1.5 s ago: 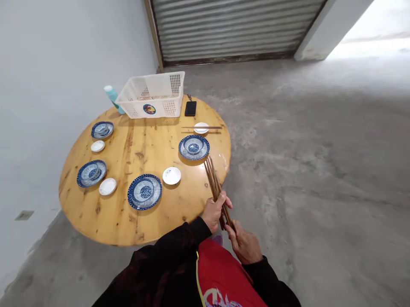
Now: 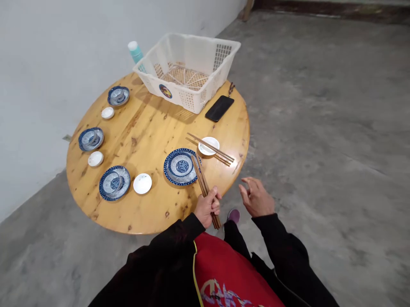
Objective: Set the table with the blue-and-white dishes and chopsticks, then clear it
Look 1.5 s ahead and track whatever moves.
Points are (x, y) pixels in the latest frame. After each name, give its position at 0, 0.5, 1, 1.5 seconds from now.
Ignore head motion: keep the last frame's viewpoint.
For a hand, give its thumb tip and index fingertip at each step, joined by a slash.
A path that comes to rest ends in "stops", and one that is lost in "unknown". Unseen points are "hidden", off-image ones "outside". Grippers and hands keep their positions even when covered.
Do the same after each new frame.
bundle of wooden chopsticks: (205, 189) (208, 184) (216, 162) (250, 143)
pair of wooden chopsticks: (211, 148) (210, 149) (223, 147) (246, 143)
left hand: (218, 187)/(218, 199) (217, 173)/(222, 184) (224, 152)/(229, 158) (266, 138)/(269, 153)
right hand: (241, 185)/(240, 180) (225, 162)/(228, 161) (243, 170)/(241, 178) (261, 174)/(254, 178)

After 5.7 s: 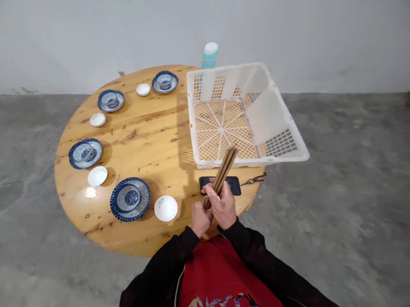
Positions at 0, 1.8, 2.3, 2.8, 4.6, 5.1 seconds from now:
bundle of wooden chopsticks: (220, 179) hidden (250, 139) (250, 139) (249, 143) (249, 143)
left hand: (218, 203)/(211, 211) (187, 220)/(187, 216) (186, 219)/(186, 216) (187, 219)/(188, 216) (191, 260)/(191, 255) outside/(146, 305)

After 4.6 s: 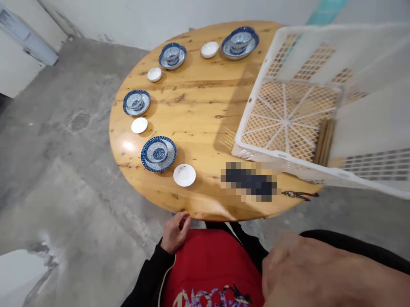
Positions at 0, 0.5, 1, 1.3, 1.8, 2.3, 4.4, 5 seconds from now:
left hand: (189, 219)/(190, 216) (140, 232)/(144, 227) (112, 245)/(118, 239) (104, 238)/(110, 233) (101, 199)/(107, 196) (104, 182)/(109, 180) unknown

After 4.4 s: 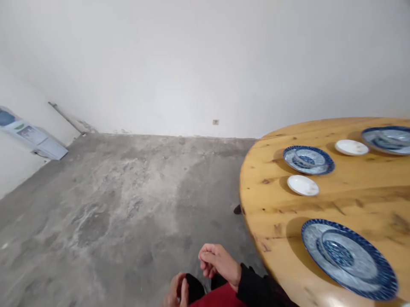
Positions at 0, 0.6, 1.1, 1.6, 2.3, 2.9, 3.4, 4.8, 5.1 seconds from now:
small blue-and-white bowl: (392, 138) (392, 138) (392, 138) (392, 138) (392, 138) (392, 138) (392, 138) (343, 146) (305, 157)
right hand: (200, 255)/(201, 259) (182, 187)/(182, 190) (196, 162)/(196, 166) (220, 136)/(218, 141) (243, 112)/(240, 118) (263, 105)/(259, 111) (286, 107)/(278, 114) (336, 122)/(325, 133) (317, 141)/(311, 151)

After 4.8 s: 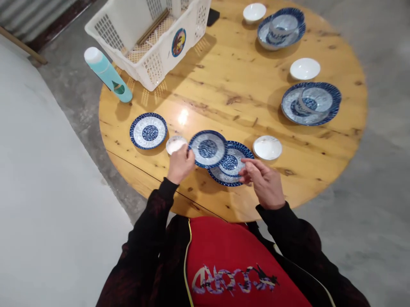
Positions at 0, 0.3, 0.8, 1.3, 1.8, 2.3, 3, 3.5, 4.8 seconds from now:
small blue-and-white bowl: (208, 149) (236, 162) (231, 163) (228, 160) (228, 179) (222, 208) (345, 247) (381, 210) (311, 101)
left hand: (189, 151)/(191, 154) (220, 161)/(219, 161) (219, 162)/(213, 151) (220, 157)/(216, 154) (217, 176)/(219, 169) (213, 207)/(218, 204) (357, 251)/(355, 246) (380, 205)/(370, 208) (314, 95)/(299, 102)
right hand: (245, 162)/(240, 163) (249, 162)/(249, 161) (247, 163)/(252, 155) (238, 160)/(236, 166) (240, 181)/(237, 185) (235, 213)/(229, 208) (377, 258)/(353, 238) unknown

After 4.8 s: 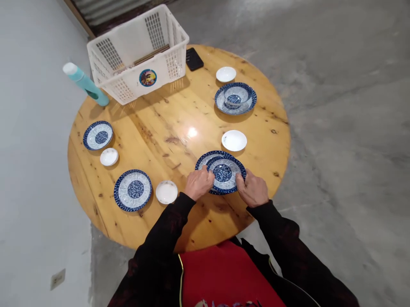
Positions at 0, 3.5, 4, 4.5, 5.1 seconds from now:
small blue-and-white bowl: (224, 174) (397, 239) (367, 149) (327, 111) (294, 81)
left hand: (209, 172)/(206, 171) (374, 232)/(373, 228) (353, 145)/(340, 148) (311, 115)/(303, 114) (290, 91)/(275, 94)

